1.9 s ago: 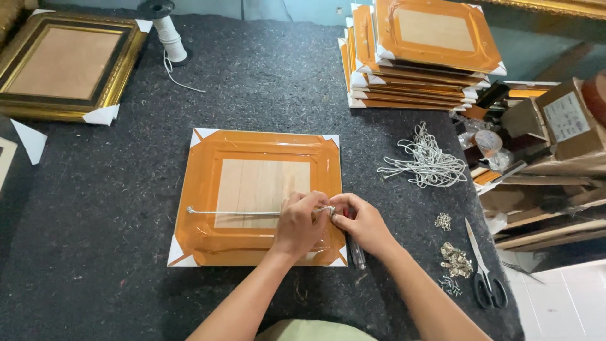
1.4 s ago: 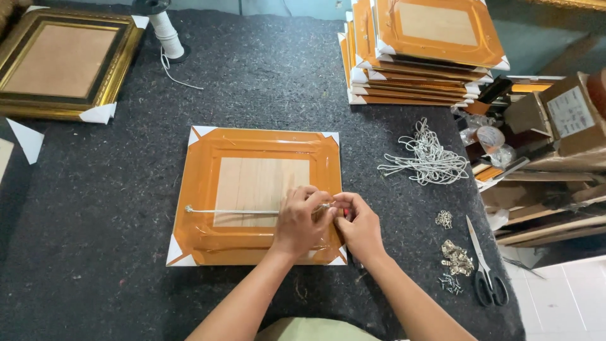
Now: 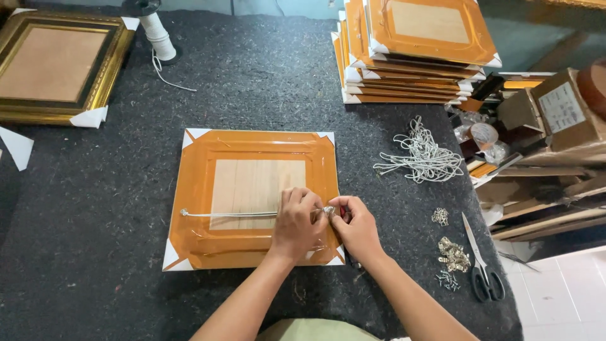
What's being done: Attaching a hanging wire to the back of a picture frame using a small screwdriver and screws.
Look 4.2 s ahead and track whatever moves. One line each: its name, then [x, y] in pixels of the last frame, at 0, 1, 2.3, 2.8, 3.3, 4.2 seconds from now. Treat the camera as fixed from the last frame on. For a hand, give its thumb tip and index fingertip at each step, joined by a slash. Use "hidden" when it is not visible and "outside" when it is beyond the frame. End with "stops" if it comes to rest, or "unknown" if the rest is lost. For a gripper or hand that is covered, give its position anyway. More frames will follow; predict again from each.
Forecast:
left hand: [319, 216]/[319, 212] [325, 209]/[323, 207] [325, 208]/[324, 206] [323, 201]/[318, 206] [324, 200]/[317, 208] [322, 209]/[323, 207]

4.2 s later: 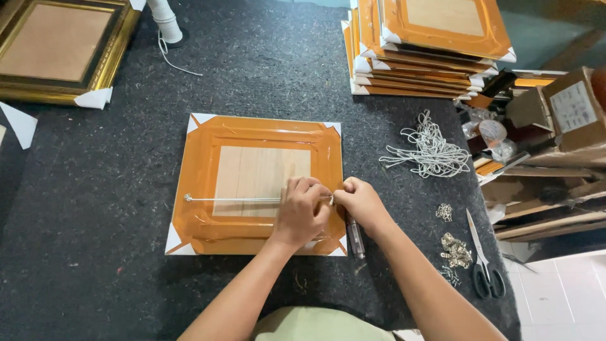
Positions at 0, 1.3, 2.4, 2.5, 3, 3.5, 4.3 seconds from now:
right hand: [335, 199]/[346, 197] [335, 208]/[337, 197] stops

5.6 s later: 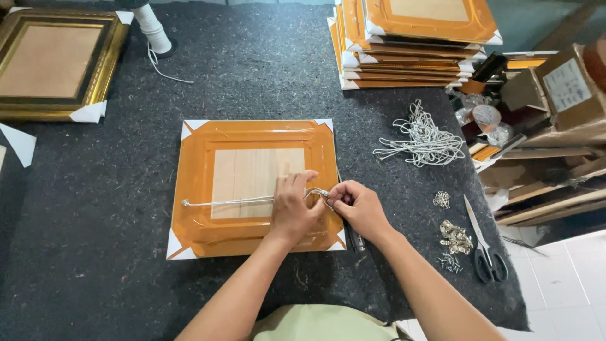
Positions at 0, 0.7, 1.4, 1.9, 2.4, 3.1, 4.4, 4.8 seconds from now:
white hanging cord: [259, 200] [258, 198] [260, 199] [259, 199] [259, 201] [260, 202] [252, 200] [277, 194]
left hand: [319, 202]/[317, 178] [320, 204]/[318, 184] [322, 202]/[322, 190] [316, 192]/[314, 187] [321, 195]/[319, 187] [322, 199]/[319, 189] [300, 180]/[296, 148] [213, 258]/[193, 230]
right hand: [334, 205]/[331, 197] [334, 195]/[332, 189] [349, 163]/[351, 150] [330, 197]/[326, 193] [330, 199]/[331, 193] [338, 198]/[336, 194] [343, 204]/[341, 193] [341, 203]/[342, 194]

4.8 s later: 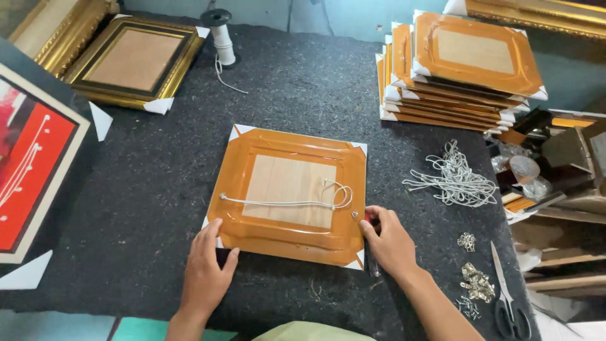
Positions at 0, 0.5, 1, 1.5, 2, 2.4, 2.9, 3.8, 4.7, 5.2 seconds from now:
white hanging cord: [303, 204] [303, 204] [306, 202] [308, 205] [312, 205] [307, 205] [255, 189] [240, 181] [259, 75] [278, 153]
left hand: [237, 249]/[224, 219] [223, 220]/[223, 219] [216, 195]/[220, 187] [222, 196]/[227, 184] [220, 185]/[230, 179] [216, 198]/[216, 186] [178, 180]/[179, 166] [198, 180]/[195, 159] [174, 133]/[187, 139] [125, 120]/[167, 146]
right hand: [364, 221]/[365, 213] [353, 214]/[363, 213] [349, 212]/[365, 211] [349, 210]/[365, 211] [346, 210]/[363, 211] [345, 208]/[363, 211] [344, 207]/[362, 211] [211, 184]/[216, 182] outside/[246, 13] [319, 163]/[322, 154]

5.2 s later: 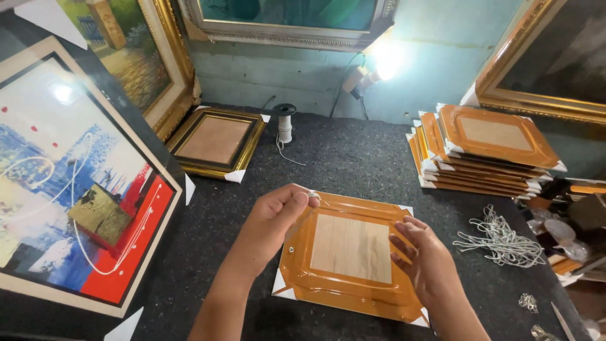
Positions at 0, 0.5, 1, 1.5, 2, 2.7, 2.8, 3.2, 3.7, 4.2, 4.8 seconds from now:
white hanging cord: [355, 216] [432, 232] [495, 293] [531, 309] hidden hidden hidden hidden hidden hidden hidden
left hand: [306, 192]/[320, 209] [424, 209]/[432, 225] [469, 274]/[468, 282] [504, 289]/[497, 293] [506, 207]/[485, 196] [447, 306]/[469, 337] [442, 299]/[451, 299] [424, 295]/[456, 281] [391, 282]/[407, 325] [411, 280]/[417, 263] [408, 280]/[407, 263]
right hand: [408, 223]/[403, 216] [431, 266]/[407, 264] [533, 302]/[513, 320] [578, 332]/[569, 338] [601, 226]/[593, 215] [514, 334]/[496, 313] [519, 337]/[491, 304] outside/[471, 308] [435, 318]/[437, 290] [437, 312]/[423, 300] [456, 311]/[458, 284]

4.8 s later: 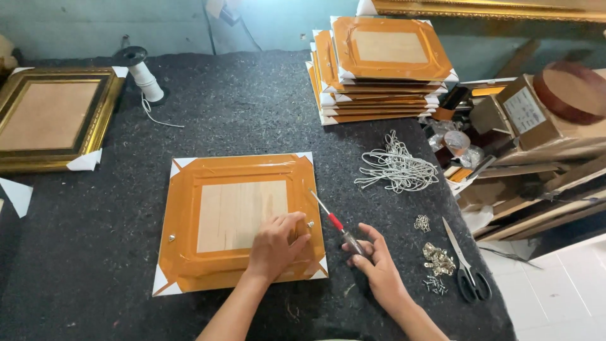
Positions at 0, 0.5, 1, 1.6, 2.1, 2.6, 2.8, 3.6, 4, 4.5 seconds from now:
screwdriver with clear and red handle: [340, 227] [361, 244] [359, 237] [357, 236] [323, 231] [317, 233] [325, 223] [347, 217] [349, 218] [341, 214]
left hand: [308, 236]/[303, 220] [302, 226]/[301, 216] [300, 228]/[301, 216] [302, 229]/[302, 216] [294, 217]/[298, 217] [291, 219]/[291, 228] [293, 220]/[293, 226] [312, 236]/[304, 210] [308, 236]/[306, 222] [308, 237]/[307, 223]
right hand: [353, 257]/[357, 227] [340, 248]/[349, 238] [345, 239]/[343, 231] [343, 246]/[340, 235] [333, 250]/[326, 235] [331, 231]/[332, 229] [343, 228]/[353, 220] [355, 215]/[362, 208] [354, 216]/[361, 209] [343, 214]/[348, 206]

